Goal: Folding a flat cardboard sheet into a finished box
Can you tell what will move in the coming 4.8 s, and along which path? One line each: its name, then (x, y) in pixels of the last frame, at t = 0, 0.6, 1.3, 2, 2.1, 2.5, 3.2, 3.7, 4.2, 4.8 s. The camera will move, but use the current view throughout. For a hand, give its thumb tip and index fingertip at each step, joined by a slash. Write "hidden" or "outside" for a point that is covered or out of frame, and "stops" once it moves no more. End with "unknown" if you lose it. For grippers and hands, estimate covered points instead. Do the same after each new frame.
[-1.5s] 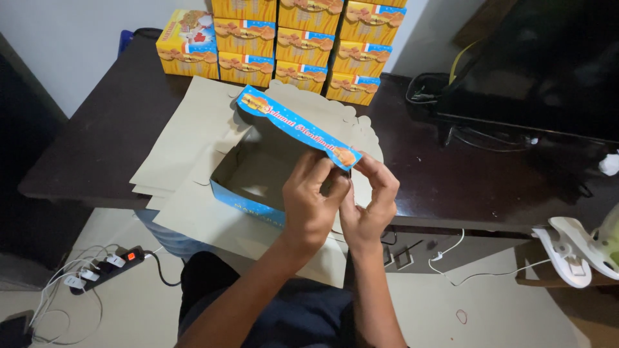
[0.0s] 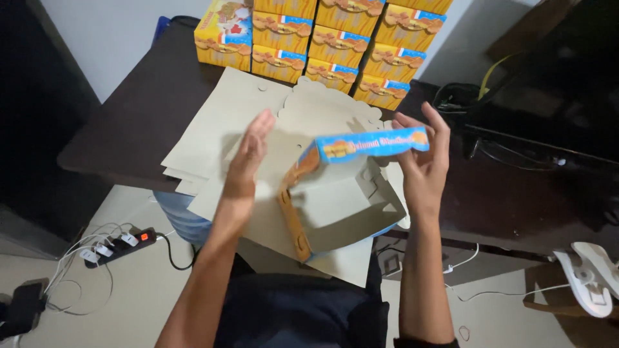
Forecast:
yellow and blue Martabak cardboard box: (346, 193) (349, 174) (344, 174) (343, 165) (343, 165) (342, 182) (332, 170) (337, 155) (322, 156) (317, 152)
left hand: (255, 126)/(264, 111) (276, 124)/(277, 102) (265, 131)/(311, 111) (283, 184)/(285, 108) (310, 186)/(295, 109) (299, 185)/(319, 167) (284, 186)/(300, 173) (282, 187)/(299, 164) (275, 173)/(291, 148) (289, 181)/(292, 155)
right hand: (396, 140)/(429, 105) (383, 155)/(398, 124) (381, 147)/(384, 134) (417, 171)/(441, 122) (406, 174)/(431, 127) (395, 192)/(413, 171) (384, 195)/(394, 180) (393, 188)/(404, 169) (383, 179)/(380, 155) (358, 172)/(371, 143)

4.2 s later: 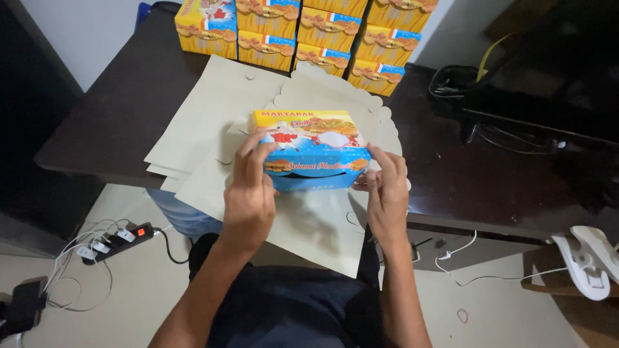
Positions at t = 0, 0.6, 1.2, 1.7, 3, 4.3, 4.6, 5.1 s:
yellow and blue Martabak cardboard box: (310, 150) (306, 146) (306, 144) (299, 139) (290, 133) (291, 133) (293, 135) outside
left hand: (262, 169)/(277, 143) (279, 176)/(281, 149) (292, 178)/(284, 148) (315, 168)/(280, 133) (306, 175)/(273, 121) (268, 165)/(237, 89) (257, 182)/(253, 93) (104, 17)/outside
right hand: (376, 171)/(373, 146) (351, 164)/(363, 134) (369, 163)/(367, 137) (363, 155)/(361, 130) (338, 168)/(338, 148) (316, 168)/(343, 108) (322, 167)/(342, 118) (333, 162)/(348, 120)

